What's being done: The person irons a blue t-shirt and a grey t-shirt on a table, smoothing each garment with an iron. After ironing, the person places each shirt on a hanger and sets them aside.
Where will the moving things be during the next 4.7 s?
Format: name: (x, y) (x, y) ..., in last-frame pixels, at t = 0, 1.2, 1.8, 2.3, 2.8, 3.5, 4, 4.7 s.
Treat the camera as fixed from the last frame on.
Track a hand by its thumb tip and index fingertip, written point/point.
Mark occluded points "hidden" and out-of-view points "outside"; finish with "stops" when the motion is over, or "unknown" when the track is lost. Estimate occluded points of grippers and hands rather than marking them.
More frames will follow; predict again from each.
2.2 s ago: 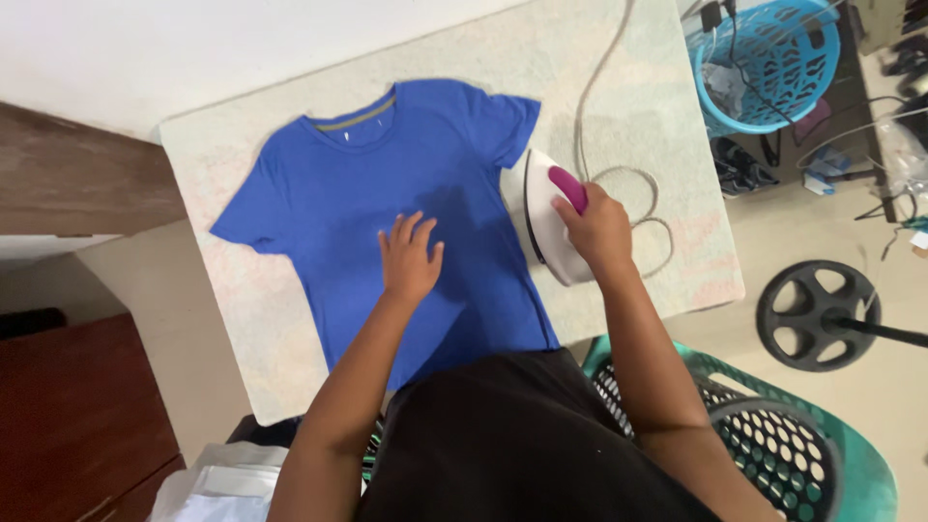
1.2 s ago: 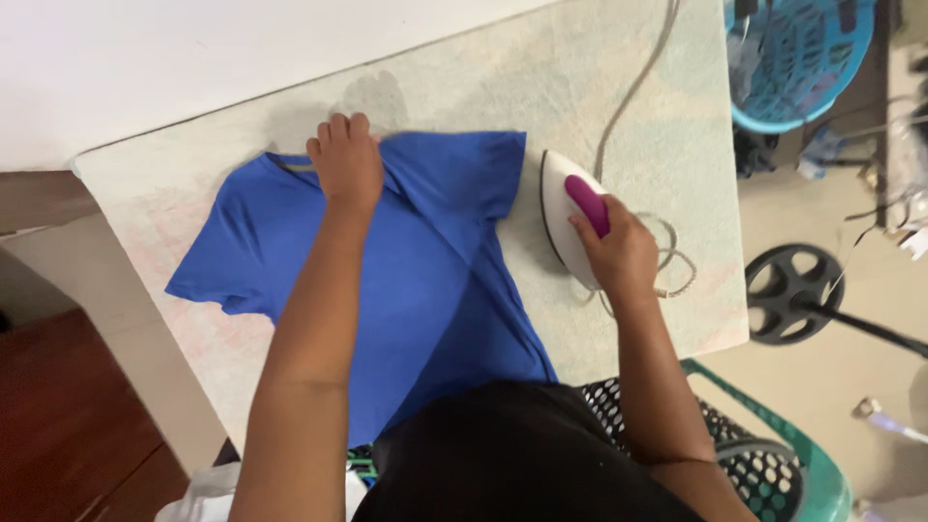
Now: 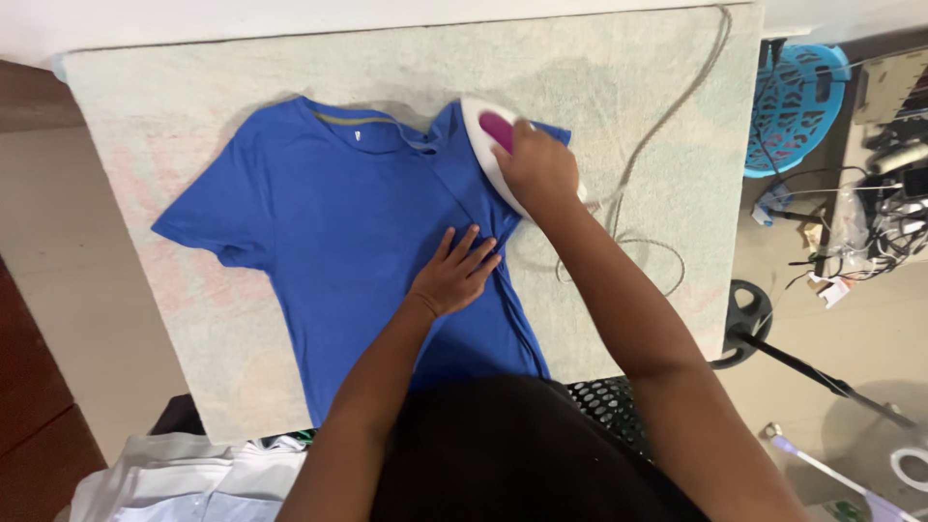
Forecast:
blue t-shirt: (374, 246) (374, 246) (388, 249) (445, 300) (446, 369) (394, 500) outside outside
white and magenta iron: (510, 152) (702, 167) (713, 198) (725, 190) stops
left hand: (483, 280)/(497, 257) (395, 179)/(389, 128) (354, 166)/(341, 126) (450, 346)/(438, 337) outside outside outside outside
right hand: (497, 151)/(522, 141) (715, 166)/(731, 175) (701, 220)/(721, 220) (536, 336)/(549, 315) (449, 431)/(445, 426) outside outside outside

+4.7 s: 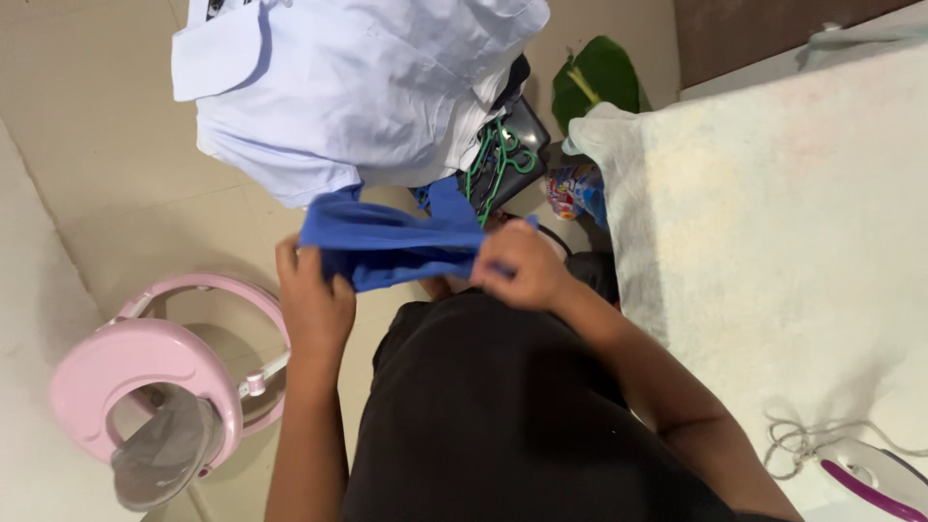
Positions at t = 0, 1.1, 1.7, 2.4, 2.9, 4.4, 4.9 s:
blue t-shirt: (399, 244) (401, 239) (410, 192) (432, 170) (484, 191) (540, 164) (391, 112)
green plastic hanger: hidden (491, 183) (544, 223) (552, 249) (463, 212) (470, 195) (200, 94)
left hand: (330, 279)/(325, 231) (385, 278)/(376, 225) (423, 224)/(420, 189) (487, 256)/(440, 251) (406, 237)/(363, 243) (399, 240)/(363, 255) (215, 182)/(217, 204)
right hand: (480, 274)/(487, 261) (505, 158)/(506, 164) (564, 231)/(553, 217) (475, 227)/(470, 193) (573, 175)/(580, 162) (560, 179)/(571, 139) (505, 21)/outside

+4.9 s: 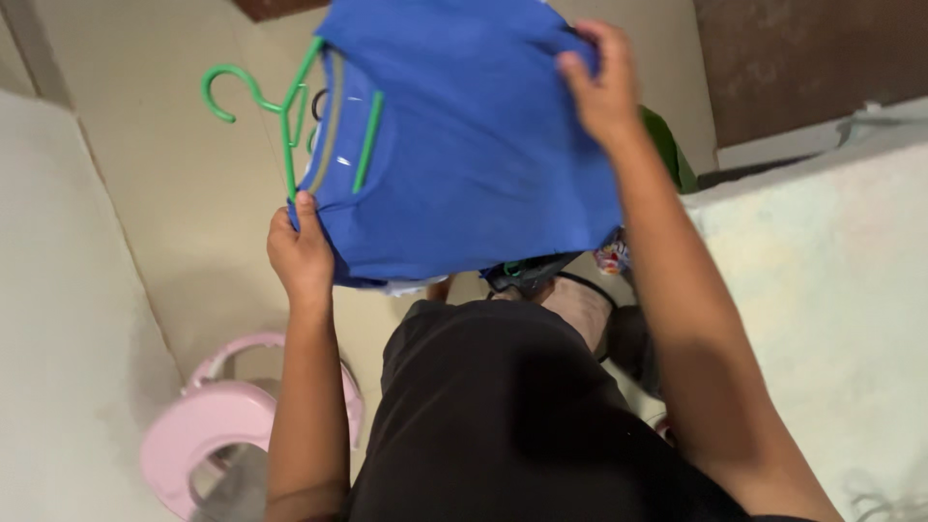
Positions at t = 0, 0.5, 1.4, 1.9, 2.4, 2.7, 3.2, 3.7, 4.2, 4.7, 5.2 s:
blue t-shirt: (464, 152) (480, 131) (513, 139) stops
green plastic hanger: (307, 123) (393, 141) hidden hidden hidden hidden hidden hidden hidden hidden hidden
grey t-shirt with camouflage hem: hidden hidden (620, 519) (620, 519) (620, 519) outside outside outside outside (918, 433) outside
left hand: (310, 196)/(309, 216) (480, 243)/(470, 203) outside outside outside outside outside outside outside (836, 407)/(866, 397) (925, 477)/outside
right hand: (569, 61)/(587, 34) (628, 275)/(642, 261) outside outside outside outside outside outside outside (840, 489)/(869, 497) outside

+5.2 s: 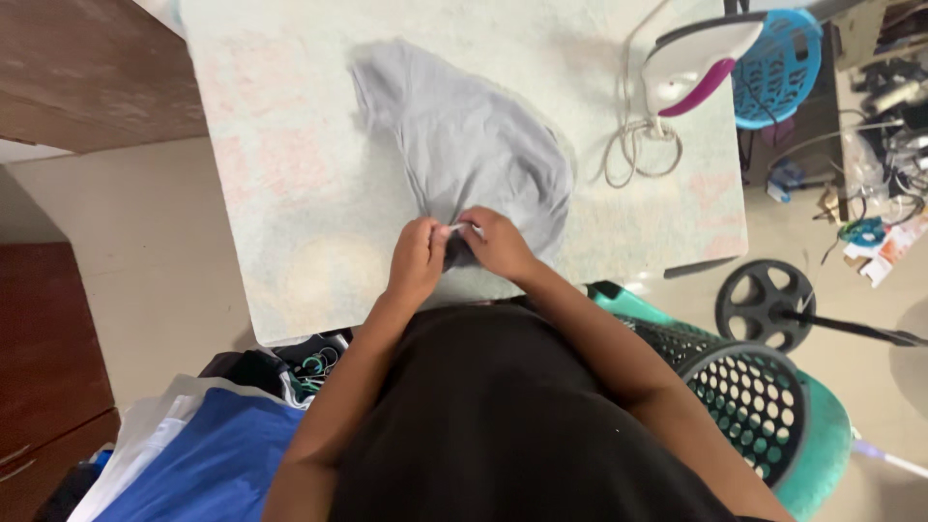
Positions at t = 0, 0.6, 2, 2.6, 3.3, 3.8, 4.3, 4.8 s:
grey t-shirt with camouflage hem: (471, 152) (448, 208) (456, 219) (461, 221) (479, 184) (501, 193) (448, 159) (451, 200)
left hand: (447, 235)/(438, 231) (411, 225)/(400, 206) (414, 217)/(421, 189) (421, 195)/(447, 180) (510, 209)/(496, 186) (452, 187)/(456, 191) (470, 193)/(466, 172) (411, 215)/(405, 192)
right hand: (463, 230)/(461, 220) (494, 182)/(479, 168) (507, 197)/(510, 191) (496, 221)/(481, 198) (547, 166)/(541, 164) (647, 95)/(640, 88) (500, 231)/(489, 186) (502, 161)/(508, 150)

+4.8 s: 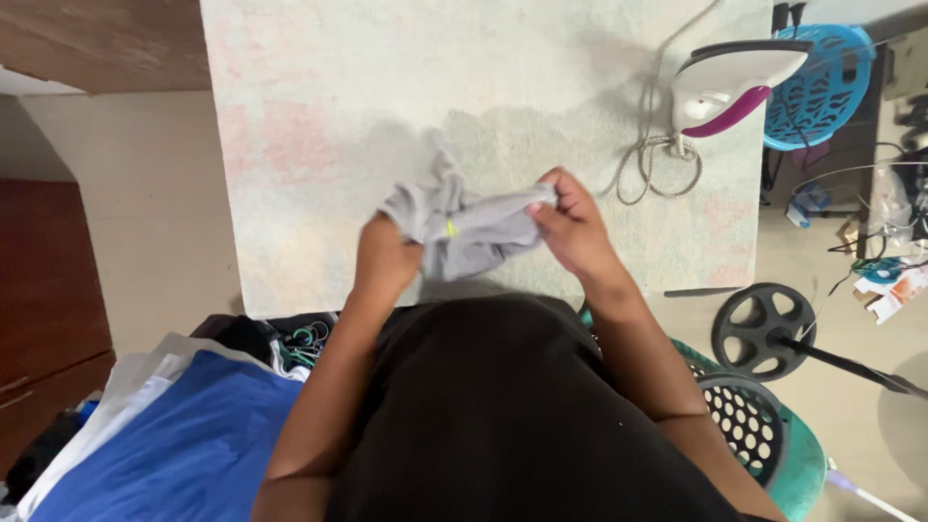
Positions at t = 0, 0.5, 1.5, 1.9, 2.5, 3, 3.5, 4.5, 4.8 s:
grey t-shirt with camouflage hem: (464, 225) (458, 238) (436, 210) (436, 174) (465, 206) (453, 156) (472, 60) (431, 129) (422, 129)
left hand: (422, 243)/(418, 217) (447, 254)/(442, 227) (400, 208)/(404, 199) (432, 236)/(412, 190) (371, 243)/(345, 236) (370, 159)/(365, 146) (334, 147)/(305, 130) (333, 195)/(331, 196) (332, 96)/(317, 101)
right hand: (523, 211)/(530, 199) (495, 224)/(479, 227) (542, 179)/(546, 173) (460, 256)/(455, 214) (597, 233)/(596, 203) (568, 90)/(546, 84) (668, 127)/(672, 107) (544, 170)/(546, 170) (515, 72)/(521, 70)

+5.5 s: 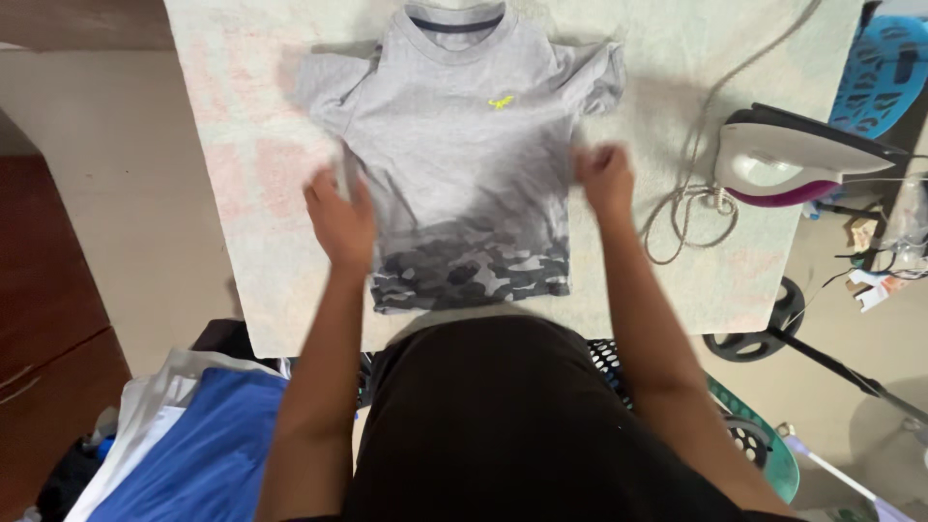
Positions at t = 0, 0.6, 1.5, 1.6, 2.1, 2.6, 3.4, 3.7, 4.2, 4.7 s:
white and magenta iron: (790, 157) (790, 157) (816, 151) (814, 149) (657, 227) (582, 272) (563, 274) (512, 257) (562, 255) (406, 178)
grey t-shirt with camouflage hem: (464, 160) (474, 197) (482, 204) (482, 204) (482, 204) (480, 204) (462, 202) (467, 194) (466, 176) (452, 157)
left hand: (362, 183)/(334, 178) (391, 328)/(381, 321) (448, 325)/(425, 290) (448, 324)/(425, 290) (408, 325)/(391, 310) (389, 320)/(377, 315) (379, 327)/(358, 318) (383, 324)/(364, 310) (362, 156)/(333, 150) (326, 87)/(303, 94)
right hand: (577, 152)/(594, 155) (575, 300)/(590, 282) (787, 190)/(794, 187) (790, 186)/(803, 181) (651, 268)/(659, 247) (572, 288)/(604, 283) (540, 285)/(556, 264) (488, 276)/(518, 264) (545, 261)/(576, 267) (375, 193)/(409, 187)

